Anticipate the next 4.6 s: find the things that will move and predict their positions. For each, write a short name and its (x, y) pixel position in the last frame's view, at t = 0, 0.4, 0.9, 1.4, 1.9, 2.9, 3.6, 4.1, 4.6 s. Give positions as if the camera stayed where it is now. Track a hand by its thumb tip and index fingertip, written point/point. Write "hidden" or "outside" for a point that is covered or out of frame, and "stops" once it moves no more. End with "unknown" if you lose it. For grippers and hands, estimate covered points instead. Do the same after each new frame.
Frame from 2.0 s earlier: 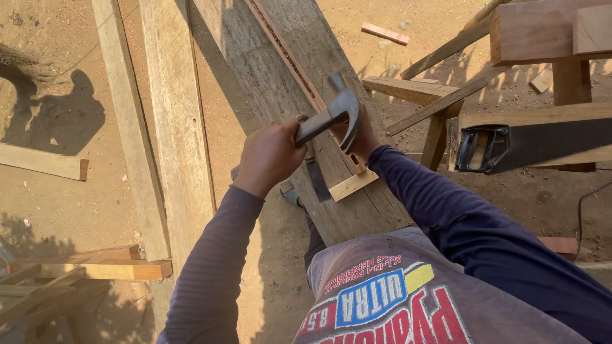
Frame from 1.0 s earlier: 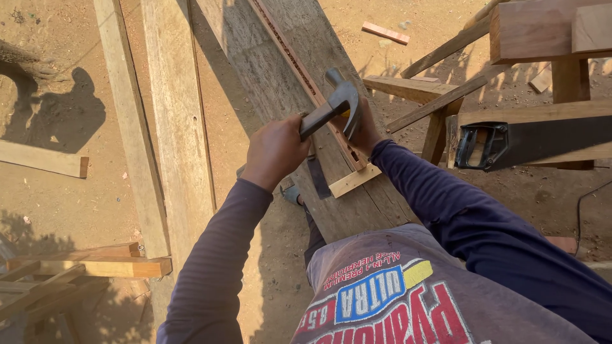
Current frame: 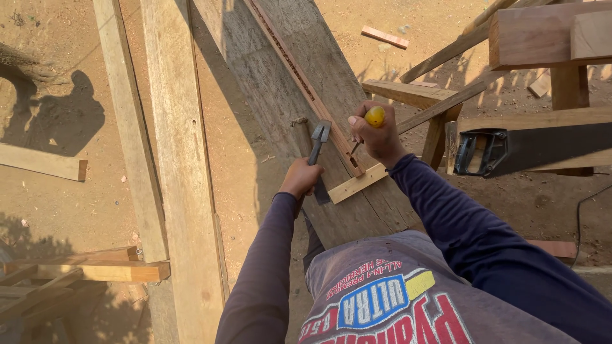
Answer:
steel claw hammer: (315, 153) (315, 152) (315, 152) (314, 152) (315, 151) (316, 150) (315, 152) (275, 112) (280, 86)
yellow-handled chisel: (368, 126) (354, 123) (352, 120) (350, 121) (350, 118) (343, 110) (336, 104) (328, 107) (327, 106)
left hand: (323, 167)/(316, 172) (322, 167)/(315, 172) (322, 167)/(315, 170) (322, 167)/(316, 172) (322, 167)/(315, 170) (323, 168)/(316, 172) (322, 167)/(314, 173) (280, 127)/(269, 136) (276, 105)/(263, 106)
right hand: (352, 119)/(359, 128) (336, 118)/(346, 126) (333, 116)/(343, 124) (332, 117)/(344, 124) (332, 115)/(342, 122) (331, 106)/(330, 90) (319, 92)/(326, 77) (310, 98)/(310, 84) (308, 96)/(306, 84)

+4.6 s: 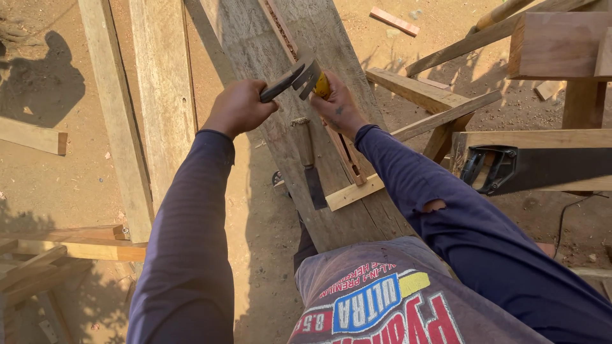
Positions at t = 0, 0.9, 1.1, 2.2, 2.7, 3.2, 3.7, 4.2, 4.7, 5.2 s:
steel claw hammer: (281, 85) (280, 92) (276, 86) (279, 63) (297, 77) (290, 78) (287, 81) (289, 103) (282, 108) (292, 129)
yellow-handled chisel: (331, 109) (330, 112) (336, 104) (336, 105) (337, 106) (335, 106) (333, 106) (339, 100) (345, 113) (347, 114)
left hand: (277, 106)/(263, 106) (267, 111)/(261, 110) (277, 112)/(267, 113) (280, 89)/(264, 95) (284, 94)/(279, 94) (277, 90)/(272, 91) (276, 100)/(271, 97) (286, 121)/(280, 120) (287, 130)/(275, 135) (302, 148)/(293, 154)
right hand: (311, 96)/(309, 84) (311, 104)/(313, 97) (317, 94)/(321, 87) (316, 91)/(319, 79) (317, 93)/(317, 72) (313, 91)/(313, 78) (313, 96)/(314, 87) (319, 86)/(325, 80) (334, 109)/(328, 97) (324, 102)/(340, 88)

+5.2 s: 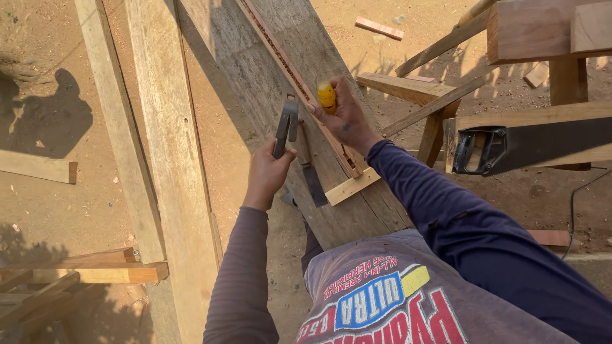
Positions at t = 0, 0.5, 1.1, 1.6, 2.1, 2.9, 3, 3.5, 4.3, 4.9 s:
steel claw hammer: (283, 134) (285, 152) (268, 99) (268, 78) (267, 84) (272, 89) (268, 84) (269, 94) (264, 127) (282, 114)
yellow-handled chisel: (334, 115) (341, 109) (320, 113) (325, 109) (321, 108) (318, 105) (317, 105) (318, 108) (326, 113) (331, 119)
left hand: (294, 151)/(286, 158) (298, 164)/(288, 174) (269, 122)/(255, 128) (264, 101)/(255, 104) (264, 109)/(256, 109) (263, 110)/(258, 109) (263, 108)/(257, 109) (260, 114)/(254, 114) (268, 146)/(258, 150) (281, 139)/(270, 139)
right hand: (310, 105)/(325, 91) (321, 99)/(330, 98) (299, 103)/(309, 106) (302, 96)/(310, 100) (299, 98)/(306, 101) (294, 93)/(300, 96) (295, 95)/(301, 96) (296, 98)/(302, 102) (303, 103)/(312, 107) (311, 111)/(317, 114)

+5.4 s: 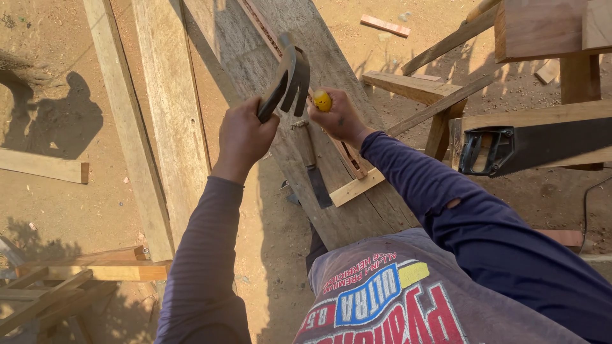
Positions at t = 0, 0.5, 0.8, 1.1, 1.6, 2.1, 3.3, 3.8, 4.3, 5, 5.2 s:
steel claw hammer: (275, 94) (285, 102) (277, 94) (276, 93) (273, 90) (278, 105) (289, 194) (284, 149) (295, 135) (283, 106) (285, 107)
yellow-handled chisel: (330, 116) (329, 111) (325, 108) (321, 107) (321, 106) (324, 116) (337, 135) (333, 139) (335, 138) (327, 123) (326, 117)
left hand: (273, 115)/(264, 117) (274, 117)/(266, 117) (267, 109)/(261, 110) (266, 112)/(259, 111) (264, 113)/(260, 112) (269, 125)/(264, 123) (303, 206)/(298, 214) (286, 165)/(275, 167) (287, 154)/(277, 154) (275, 129)/(266, 128) (276, 130)/(269, 129)
right hand: (309, 108)/(320, 112) (300, 99)/(306, 103) (300, 99)/(306, 101) (300, 101)/(306, 101) (297, 95)/(304, 98) (303, 110)/(312, 114) (317, 130)/(328, 134) (316, 135)/(324, 134) (311, 131)/(316, 130) (302, 115)/(308, 117) (302, 109)/(307, 113)

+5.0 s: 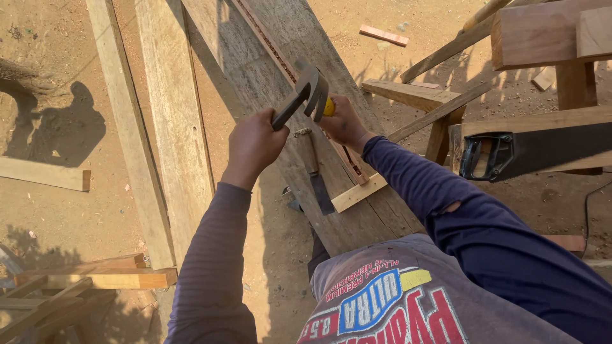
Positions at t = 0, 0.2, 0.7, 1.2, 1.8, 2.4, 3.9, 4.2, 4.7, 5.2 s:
steel claw hammer: (292, 105) (294, 106) (288, 176) (283, 263) (285, 234) (279, 240) (282, 182) (282, 167) (271, 165) (282, 162)
yellow-handled chisel: (334, 121) (333, 115) (337, 110) (349, 173) (391, 253) (382, 236) (408, 243) (414, 222) (450, 185) (465, 189)
left hand: (284, 127)/(275, 126) (285, 128)/(279, 127) (299, 188)/(294, 195) (297, 267)/(295, 272) (295, 244)/(290, 248) (289, 251)/(283, 254) (279, 195)/(274, 196) (282, 181)/(274, 186) (273, 182)/(266, 188) (283, 180)/(275, 186)
right hand: (310, 114)/(315, 116) (310, 108)/(315, 112) (315, 90)/(325, 94) (336, 179)/(344, 171) (363, 246)/(367, 217) (361, 229)/(364, 211) (389, 233)/(398, 216) (393, 215)/(402, 197) (435, 175)/(439, 172) (444, 177)/(449, 183)

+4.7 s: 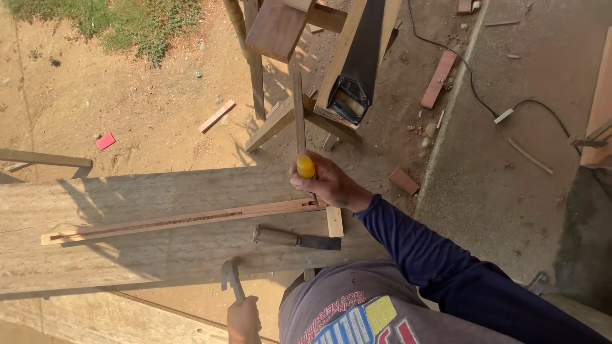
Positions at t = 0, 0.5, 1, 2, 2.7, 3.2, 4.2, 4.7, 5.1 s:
steel claw hammer: (237, 289) (237, 281) (240, 275) (241, 276) (241, 276) (239, 273) (241, 202) (224, 196) (243, 199)
yellow-handled chisel: (308, 174) (309, 171) (316, 166) (298, 176) (291, 181) (279, 181) (276, 180) (274, 179) hidden
left hand: (254, 295)/(254, 306) (253, 288)/(254, 299) (254, 282)/(255, 292) (255, 283)/(258, 289) (255, 282)/(257, 289) (253, 281)/(256, 287) (240, 222)/(226, 226) (235, 211)/(222, 222) (244, 220)/(232, 223)
right hand: (292, 183)/(294, 177) (290, 184)/(300, 179) (293, 171)/(304, 173) (278, 182)/(292, 185) (273, 190)/(286, 191) (270, 196)/(278, 191) (261, 190)/(267, 186) (259, 196)/(268, 186) (263, 196)/(270, 184)

